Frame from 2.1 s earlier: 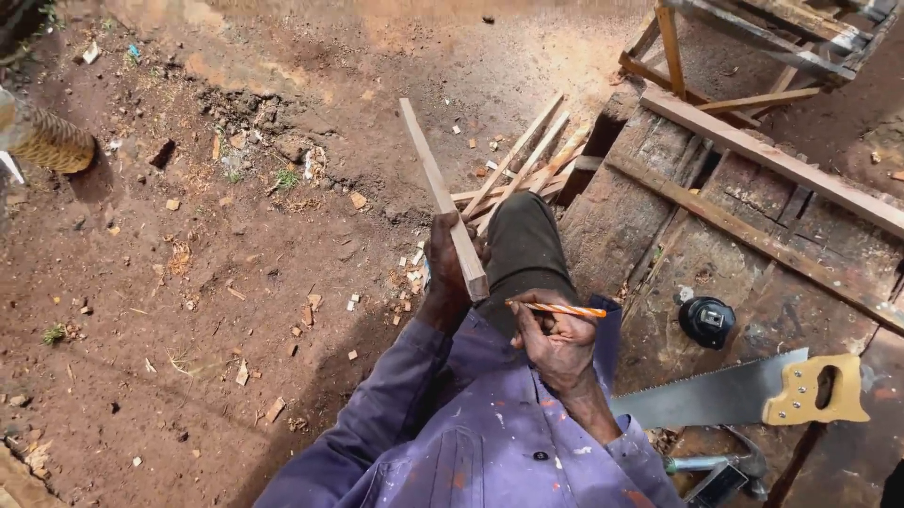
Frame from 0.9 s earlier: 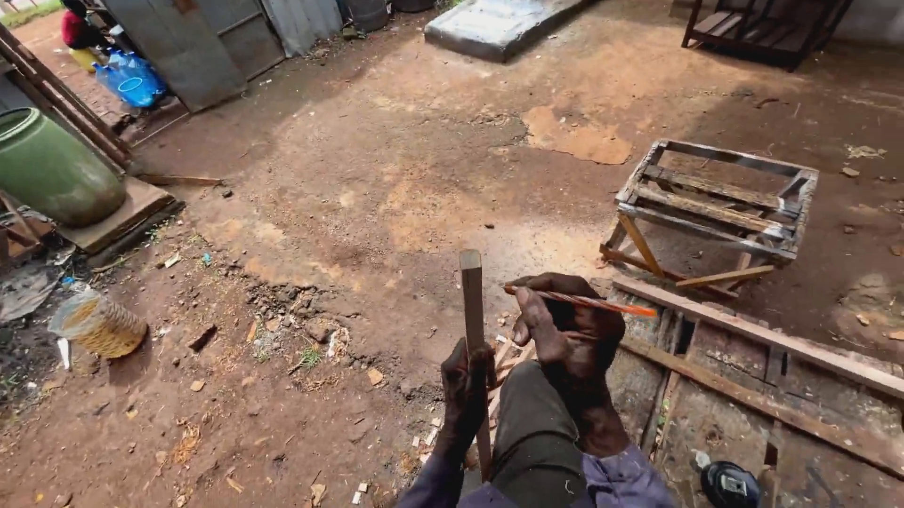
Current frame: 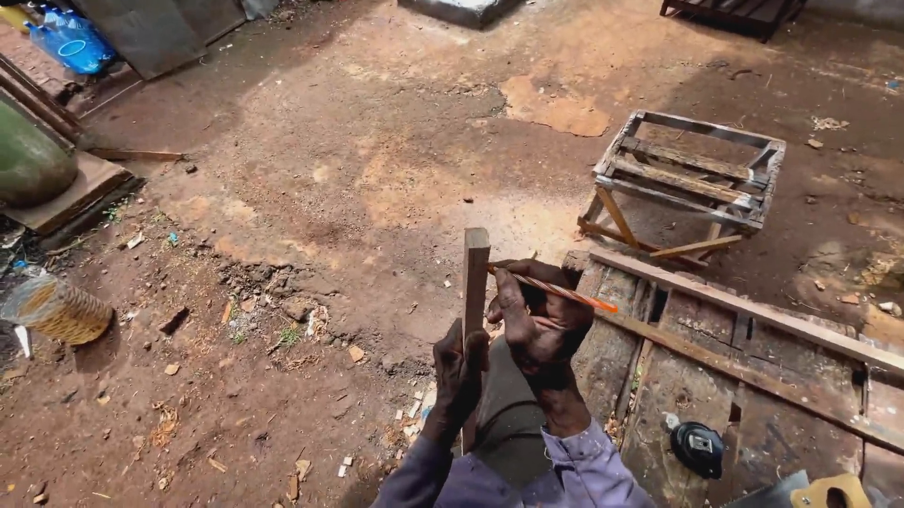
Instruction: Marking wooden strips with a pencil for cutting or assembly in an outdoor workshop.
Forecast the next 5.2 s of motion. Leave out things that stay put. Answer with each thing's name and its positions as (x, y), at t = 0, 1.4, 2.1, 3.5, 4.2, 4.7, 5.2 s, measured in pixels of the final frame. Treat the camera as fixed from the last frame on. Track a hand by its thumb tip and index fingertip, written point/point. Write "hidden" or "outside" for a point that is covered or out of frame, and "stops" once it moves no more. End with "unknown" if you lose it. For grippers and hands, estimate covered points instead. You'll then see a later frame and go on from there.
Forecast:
orange striped pencil: (555, 289) (530, 348) (543, 348) (609, 348) (683, 402) (661, 407) (623, 441)
pale wooden strip: (475, 332) (473, 350) (482, 359) (523, 301) stops
pale wooden strip: (751, 309) (751, 309) (751, 309) (751, 309) (771, 324) (614, 243) (589, 301)
left hand: (479, 332)/(485, 349) (489, 354)/(477, 345) (495, 360)/(485, 353) (505, 323)/(508, 338) (622, 278)/(630, 265) (548, 365)/(539, 382) (529, 392)/(535, 397)
right hand: (501, 275)/(503, 274) (483, 351)/(487, 346) (495, 343)/(499, 340) (577, 350)/(578, 353) (643, 386)/(635, 390) (620, 398)/(615, 405) (584, 433)/(586, 431)

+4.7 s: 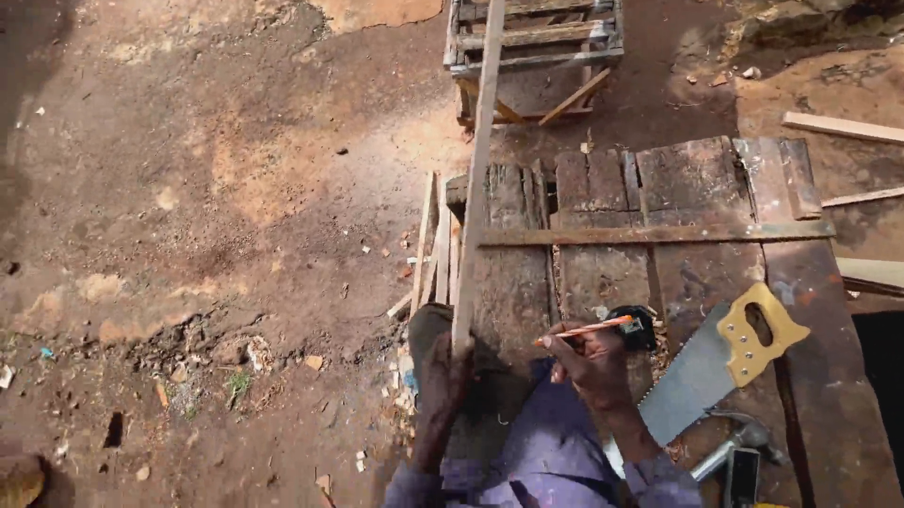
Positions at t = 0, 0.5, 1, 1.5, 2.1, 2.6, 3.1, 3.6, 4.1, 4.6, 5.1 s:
orange striped pencil: (586, 329) (565, 378) (576, 367) (570, 374) stops
pale wooden strip: (479, 172) (483, 242) (496, 267) (496, 264) (497, 263) (504, 256) (510, 260) stops
left hand: (469, 339)/(469, 355) (464, 370)/(475, 363) (491, 377)/(485, 368) (490, 385)/(488, 370) (488, 389)/(492, 368) (508, 389)/(493, 361) (516, 398)/(495, 372) (521, 394)/(500, 370) (525, 393)/(504, 371) stops
right hand: (546, 340)/(545, 346) (528, 388)/(529, 384) (536, 381)/(536, 377) (533, 387)/(534, 383) stops

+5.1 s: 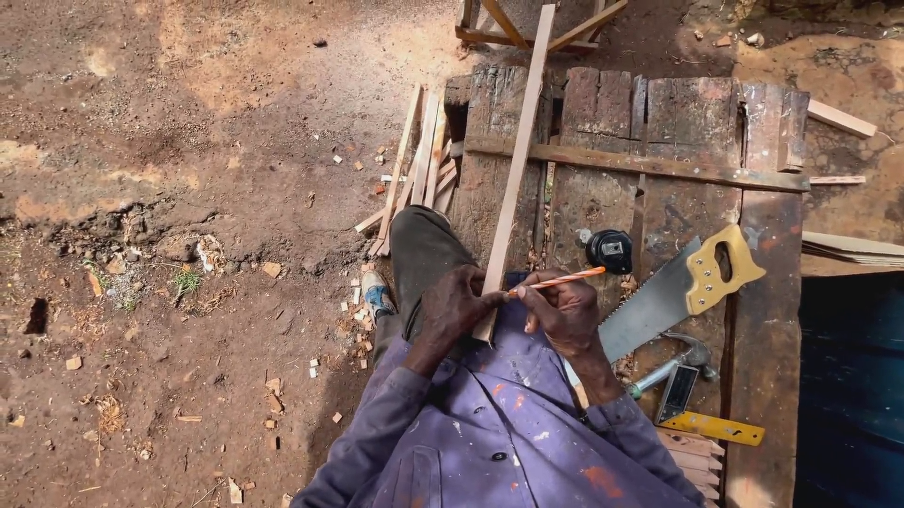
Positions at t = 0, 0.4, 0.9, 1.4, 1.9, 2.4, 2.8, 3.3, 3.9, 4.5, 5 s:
orange striped pencil: (558, 281) (566, 283) (565, 326) (564, 338) (570, 354) (630, 336) (622, 339) (614, 348) (618, 340) (583, 237) (532, 224)
pale wooden strip: (516, 169) (516, 165) (519, 183) (522, 183) (524, 178) (538, 160) (541, 158) (541, 158) (539, 156) (490, 157) (524, 235)
left hand: (511, 298)/(491, 279) (505, 278)/(509, 279) (517, 285)/(514, 287) (516, 284)/(515, 285) (518, 284)/(515, 288) (537, 248)/(541, 252) (539, 230)/(547, 235) (542, 225)/(551, 231) (544, 229)/(551, 232) (456, 261)/(471, 292) (415, 392)/(394, 375)
right hand: (519, 289)/(521, 284) (524, 289)/(528, 283) (525, 330)/(528, 326) (528, 336)/(528, 332) (531, 354)/(532, 347) (571, 319)/(577, 313) (568, 303)/(578, 299) (570, 311)/(578, 306) (571, 303)/(577, 297) (542, 236)/(539, 240) (517, 190)/(509, 186)

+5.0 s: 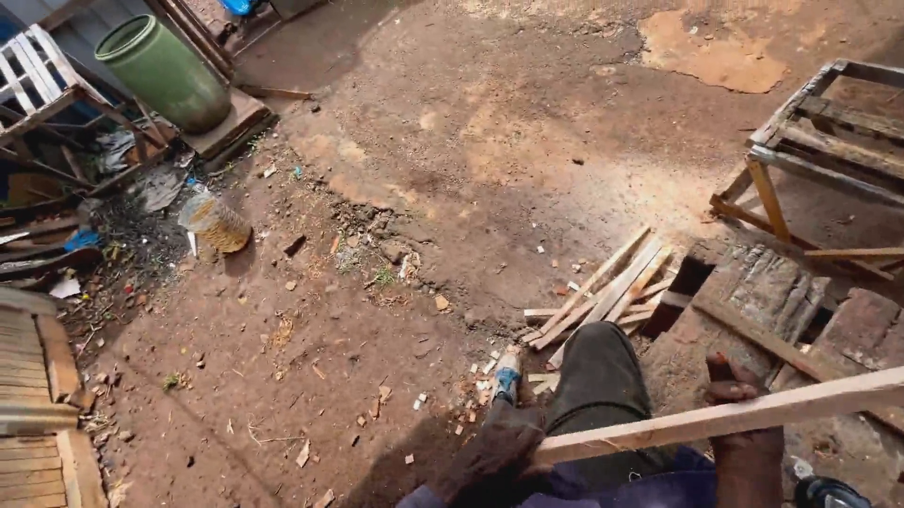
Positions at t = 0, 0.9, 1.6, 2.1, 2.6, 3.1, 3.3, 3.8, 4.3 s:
orange striped pencil: (755, 412) (661, 327) (821, 352) (805, 367) (755, 371) (691, 364) (695, 370) (712, 347) (662, 390)
pale wooden strip: (734, 418) (632, 278) (639, 310) (648, 309) (593, 310) (594, 330) (598, 336) (616, 359) (537, 387)
left hand: (558, 481)/(535, 454) (628, 293)/(640, 300) (636, 321)/(637, 333) (638, 321)/(641, 339) (625, 314)/(610, 317) (617, 336)/(618, 327) (616, 337)/(616, 330) (640, 357)/(639, 352) (636, 447)/(658, 424)
right hand: (737, 371)/(729, 363) (614, 306)/(607, 315) (744, 287)/(749, 285) (735, 297)/(733, 292) (671, 332)/(671, 336) (625, 346)/(631, 342) (632, 346)/(638, 345) (652, 332)/(657, 331) (614, 406)/(617, 404)

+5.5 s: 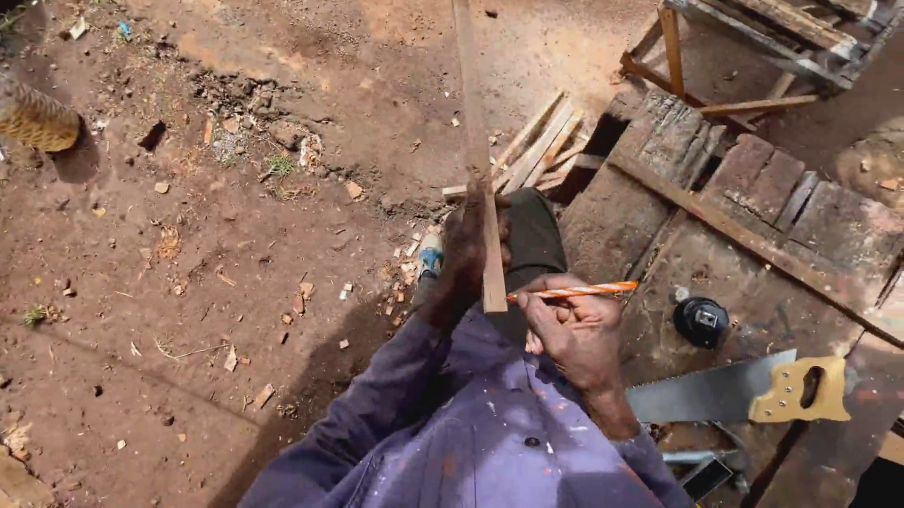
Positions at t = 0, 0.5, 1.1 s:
orange striped pencil: (573, 292) (567, 301) (573, 326)
right hand: (524, 299)/(527, 292) (518, 305)/(521, 298) (523, 323)/(521, 324)

